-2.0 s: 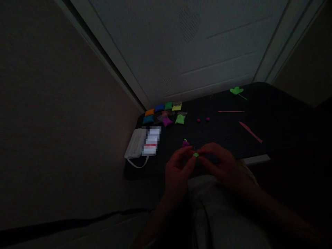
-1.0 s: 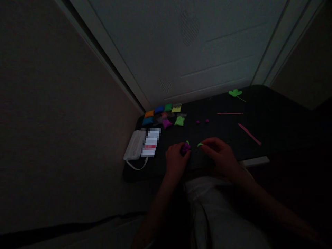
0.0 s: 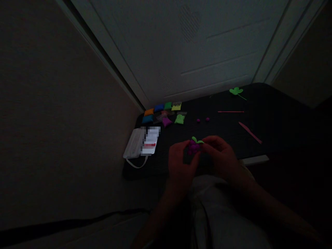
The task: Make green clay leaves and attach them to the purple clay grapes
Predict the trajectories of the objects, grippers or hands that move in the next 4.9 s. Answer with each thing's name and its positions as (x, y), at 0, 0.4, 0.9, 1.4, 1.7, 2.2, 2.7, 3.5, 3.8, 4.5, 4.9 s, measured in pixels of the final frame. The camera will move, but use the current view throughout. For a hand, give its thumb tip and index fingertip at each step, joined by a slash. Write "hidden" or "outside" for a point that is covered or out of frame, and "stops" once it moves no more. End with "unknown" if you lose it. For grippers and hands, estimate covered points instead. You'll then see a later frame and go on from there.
purple clay grape bunch with green stem: (193, 146) (193, 147) (194, 148) (193, 149) (193, 148) (191, 148) (192, 148) (196, 154) stops
right hand: (203, 146)/(204, 141) (202, 149)/(201, 143) (205, 146)/(203, 145) (203, 147)/(203, 144) (204, 146)/(203, 144) (206, 142)/(204, 140) (204, 145)/(201, 139) (204, 150)/(198, 144) (203, 151)/(198, 144) (203, 152)/(200, 146) (202, 153)/(200, 147)

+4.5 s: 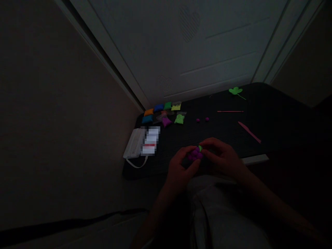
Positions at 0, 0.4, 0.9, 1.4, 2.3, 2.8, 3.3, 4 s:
purple clay grape bunch with green stem: (196, 154) (196, 155) (194, 150) (190, 151) stops
left hand: (198, 161)/(197, 149) (199, 162)/(197, 150) (195, 157)/(192, 145) (191, 158)/(188, 146) (185, 156)/(185, 153) (187, 156)/(187, 153) (187, 157)/(186, 150) (192, 159)/(189, 145)
right hand: (202, 152)/(200, 146) (202, 153)/(199, 147) (202, 151)/(202, 142) (196, 156)/(195, 151) (194, 155)/(192, 147) (194, 154)/(192, 147) (194, 154)/(191, 147) (207, 143)/(203, 136)

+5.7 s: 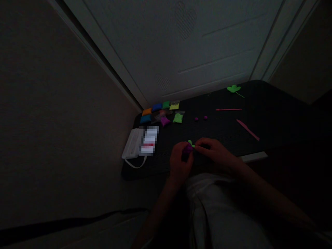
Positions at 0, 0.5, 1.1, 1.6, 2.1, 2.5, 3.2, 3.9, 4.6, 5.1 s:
small green clay leaf: (193, 145) (193, 145) (197, 142) (200, 146) (195, 153) (198, 157) stops
left hand: (191, 153)/(188, 144) (192, 153)/(189, 143) (191, 151)/(184, 140) (193, 152)/(191, 142) (190, 159)/(191, 153) (193, 164)/(194, 158) (193, 165)/(194, 157) (196, 164)/(200, 159) stops
right hand: (196, 148)/(195, 149) (196, 147)/(195, 149) (201, 143)/(198, 146) (201, 145)/(198, 149) (206, 160)/(203, 154) (204, 162)/(202, 158) stops

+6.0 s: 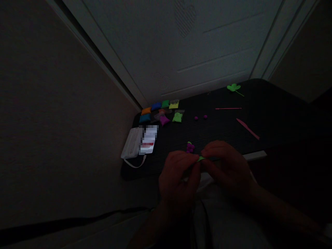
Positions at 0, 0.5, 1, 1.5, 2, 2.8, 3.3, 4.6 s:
small green clay leaf: (201, 158) (201, 159) (200, 158) (199, 156) (199, 155) (201, 137) stops
left hand: (196, 166)/(200, 159) (195, 167)/(199, 160) (194, 165)/(195, 157) (194, 160)/(192, 152) (194, 159)/(191, 150) (178, 143)/(177, 139) (180, 145)/(181, 143) (181, 146)/(182, 145)
right hand: (205, 161)/(203, 157) (204, 160)/(201, 156) (204, 160)/(200, 157) (204, 159)/(200, 154) (203, 158)/(198, 153) (203, 139)/(201, 138) stops

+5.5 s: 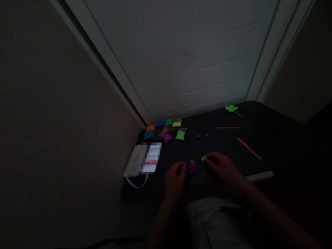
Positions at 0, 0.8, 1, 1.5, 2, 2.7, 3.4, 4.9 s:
small green clay leaf: (203, 158) (203, 159) (203, 159) (203, 158) (203, 159) (203, 159) (203, 159) (191, 166)
right hand: (206, 160)/(204, 159) (206, 160)/(204, 159) (206, 160)/(204, 159) (206, 160)/(204, 158) (206, 160)/(204, 159) (206, 161)/(204, 159) (206, 161)/(204, 158) (195, 170)/(192, 167)

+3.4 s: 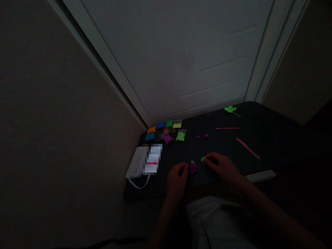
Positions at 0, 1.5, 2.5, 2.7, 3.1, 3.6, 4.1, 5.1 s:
small green clay leaf: (203, 159) (191, 166) (191, 167) (191, 167) (191, 167) (191, 167) (191, 167) (185, 162)
right hand: (206, 161)/(204, 158) (195, 170)/(192, 167) stops

